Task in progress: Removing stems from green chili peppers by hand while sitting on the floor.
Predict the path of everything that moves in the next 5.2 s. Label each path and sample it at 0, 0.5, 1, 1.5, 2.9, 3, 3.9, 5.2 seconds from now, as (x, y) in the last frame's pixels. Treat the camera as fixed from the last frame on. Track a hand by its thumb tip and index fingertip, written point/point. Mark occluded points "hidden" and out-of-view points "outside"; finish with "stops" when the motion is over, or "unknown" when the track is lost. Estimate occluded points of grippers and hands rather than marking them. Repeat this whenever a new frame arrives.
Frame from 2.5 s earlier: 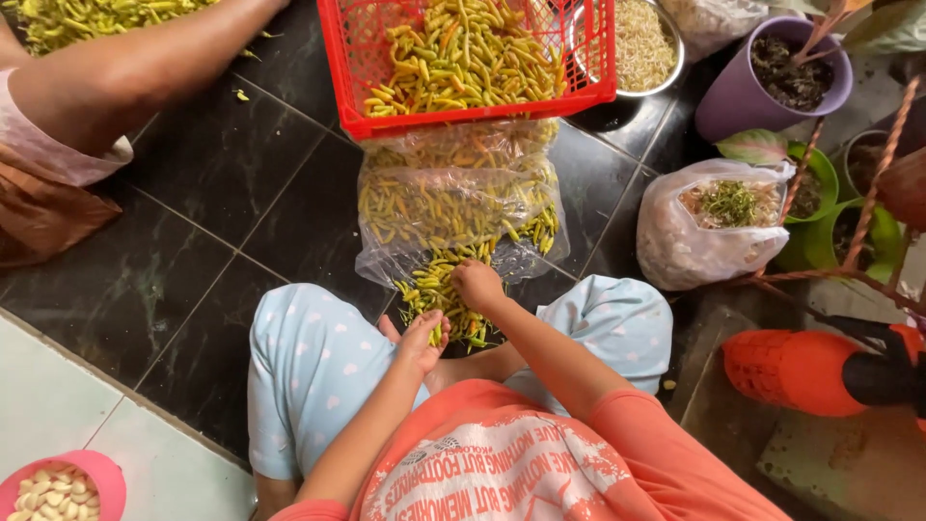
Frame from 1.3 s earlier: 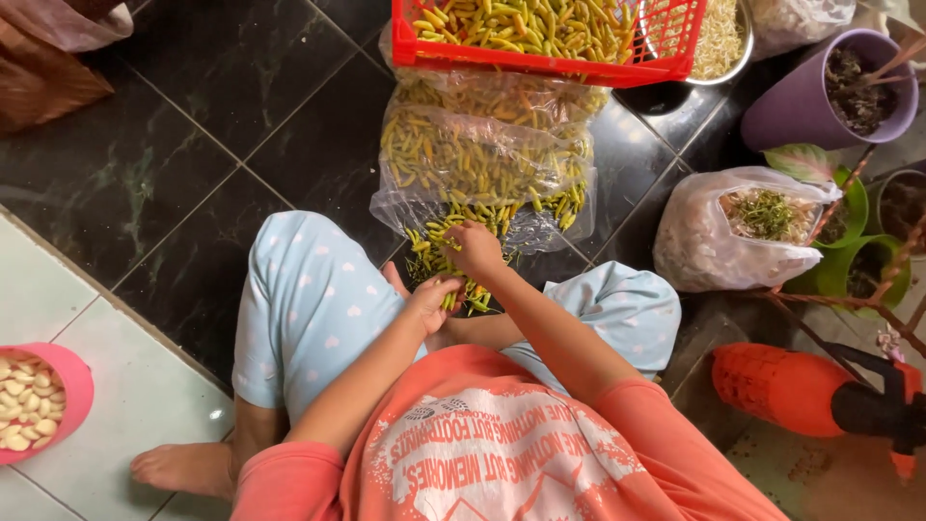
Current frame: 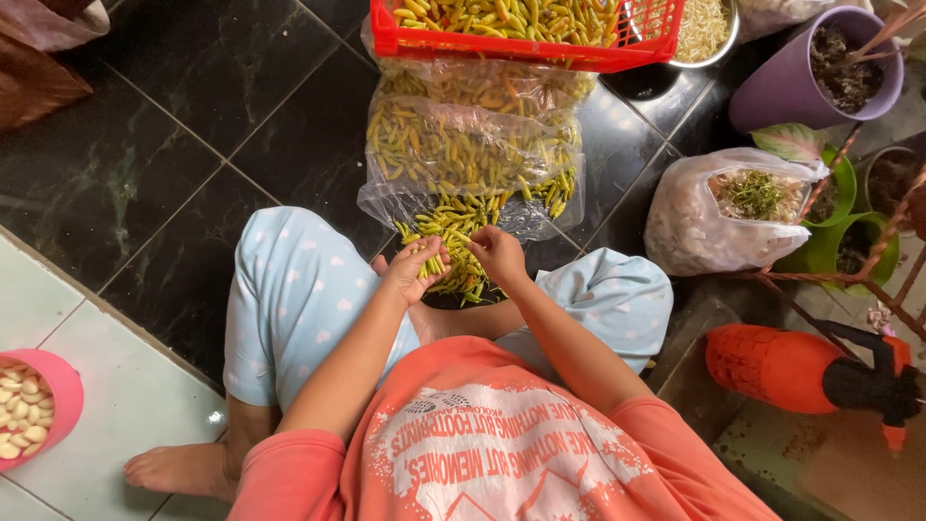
left hand: (437, 237)/(437, 241) (438, 237)/(430, 235) (438, 238)/(434, 226) (456, 249)/(453, 243) (291, 215)/(271, 205) (283, 253)/(270, 242) (456, 261)/(457, 261) (469, 277)/(464, 275)
right hand: (466, 244)/(472, 238) (445, 247)/(448, 250) (465, 270)/(466, 263) (461, 245)/(465, 242) (473, 246)/(474, 242) (467, 241)/(468, 238) (466, 259)/(463, 259) (477, 260)/(476, 266)

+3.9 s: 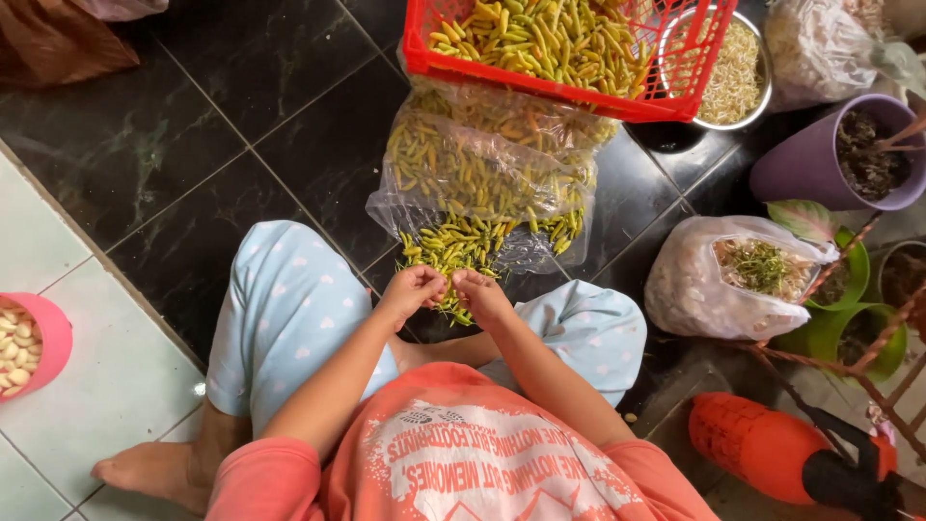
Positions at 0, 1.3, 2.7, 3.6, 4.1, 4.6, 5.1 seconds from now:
handful of green chili peppers: (435, 292) (434, 306) (419, 288) (413, 289) (429, 309) (414, 295) (420, 296)
left hand: (444, 281)/(444, 280) (453, 298)/(450, 295) (434, 284)/(434, 282) (436, 288)/(428, 281) (437, 286)/(438, 293) (417, 282)/(413, 280) (433, 282)/(434, 281)
right hand: (454, 280)/(451, 279) (464, 283)/(463, 288) (454, 277)/(454, 279) (430, 285)/(431, 286) (432, 297)/(438, 302) (437, 294)/(444, 289) (434, 289)/(436, 291)

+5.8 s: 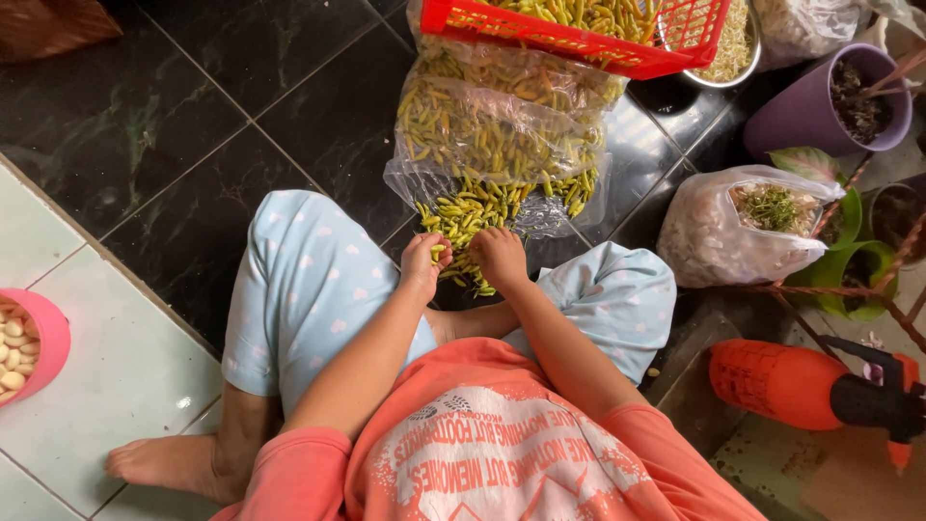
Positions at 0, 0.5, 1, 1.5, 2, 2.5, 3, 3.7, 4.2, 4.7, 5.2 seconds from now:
handful of green chili peppers: (437, 255) (456, 261) (446, 251) (438, 250) (446, 255) (456, 258) (439, 254) (447, 261) (549, 1) hidden hidden
left hand: (440, 233)/(439, 236) (471, 234)/(469, 238) (454, 231)/(459, 230) (443, 225)/(438, 229) (453, 233)/(450, 234) (478, 245)/(474, 243) (441, 228)/(442, 235) (470, 255)/(467, 251) outside (485, 220)/(476, 211) (456, 236)/(454, 233)
right hand: (473, 251)/(473, 247) (466, 236)/(468, 235) (479, 270)/(481, 267) (490, 281)/(487, 255) (476, 226)/(480, 221) (483, 222)/(483, 237) (474, 232)/(477, 232) (484, 230)/(481, 235) (475, 226)/(483, 225) (479, 222)/(487, 216) (474, 233)/(473, 240)

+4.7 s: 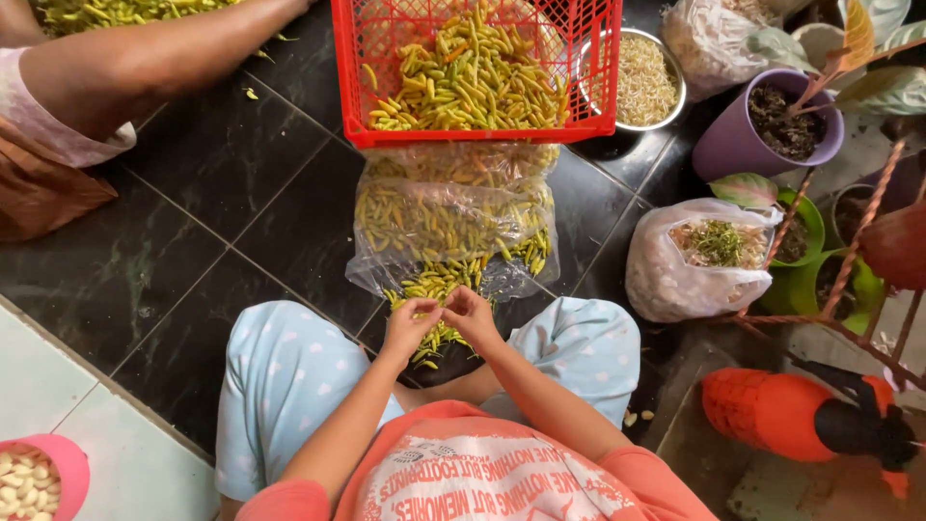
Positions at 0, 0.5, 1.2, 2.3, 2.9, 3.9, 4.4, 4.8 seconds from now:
left hand: (443, 308)/(436, 298) (418, 328)/(418, 324) (411, 326)/(409, 323) (424, 331)/(416, 324) (409, 325)/(413, 327) (439, 345)/(437, 342) (419, 329)/(421, 330) (429, 337)/(428, 333)
right hand: (437, 311)/(444, 304) (435, 323)/(436, 329) (410, 323)/(416, 322) (421, 322)/(428, 321) (429, 329)/(434, 329) (432, 350)/(429, 343) (417, 330)/(424, 333) (431, 328)/(436, 341)

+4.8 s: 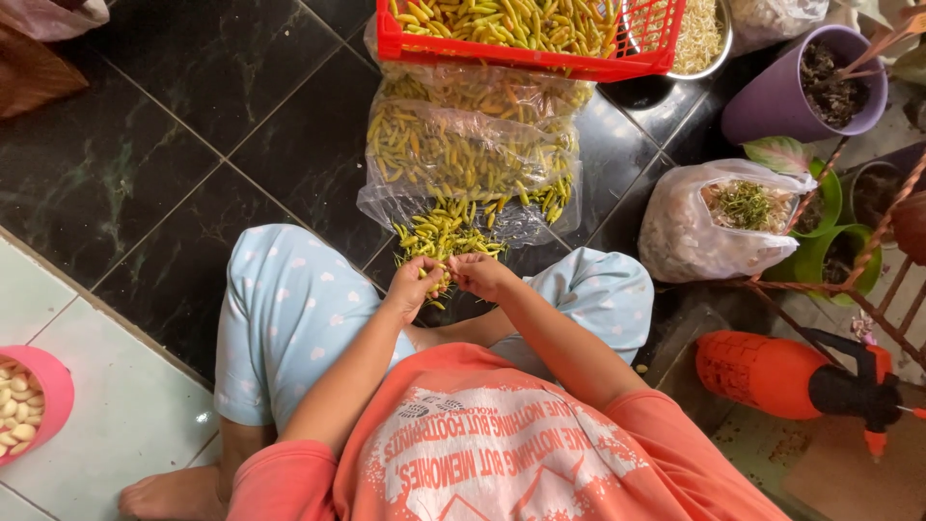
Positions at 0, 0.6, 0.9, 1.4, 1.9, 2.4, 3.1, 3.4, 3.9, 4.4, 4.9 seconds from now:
right hand: (446, 259)/(451, 272) (437, 266)/(443, 267) (446, 260)/(449, 261) (469, 240)/(465, 261) (472, 240)/(477, 237) (469, 248)/(474, 246) (465, 258)/(461, 254) (461, 247)/(464, 242) (462, 246)/(468, 244) (445, 265)/(448, 269) (441, 248)/(436, 241)

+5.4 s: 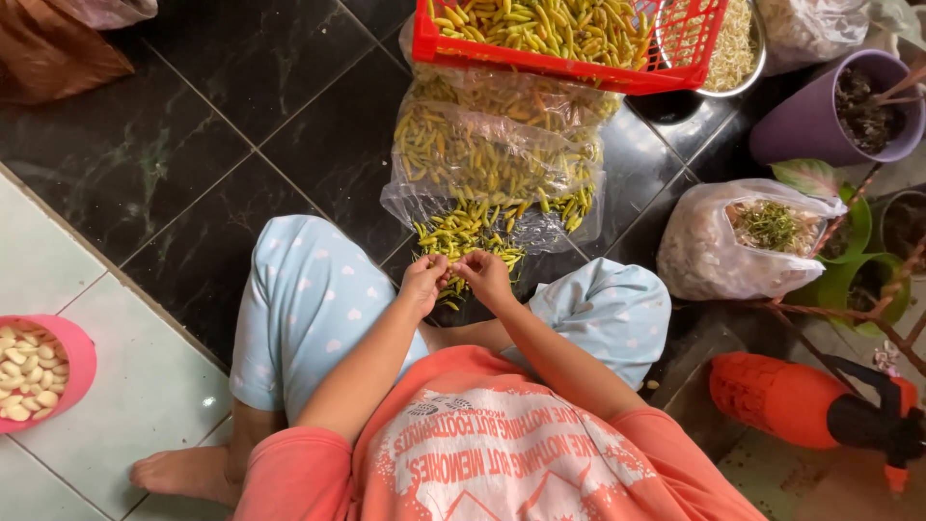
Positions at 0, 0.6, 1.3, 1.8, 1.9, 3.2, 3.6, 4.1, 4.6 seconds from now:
left hand: (447, 255)/(445, 260) (438, 253)/(441, 263) (447, 254)/(441, 253) (459, 280)/(458, 274) (452, 270)/(454, 268) (464, 268)/(464, 262) (439, 247)/(440, 251) (436, 253)/(435, 247) (473, 267)/(470, 259)
right hand: (452, 262)/(457, 267) (446, 276)/(450, 277) (446, 255)/(447, 256) (457, 275)/(460, 277) (461, 260)/(459, 256) (471, 261)/(467, 264) (479, 211)/(495, 214) (474, 243)/(469, 233) (469, 254)/(473, 240)

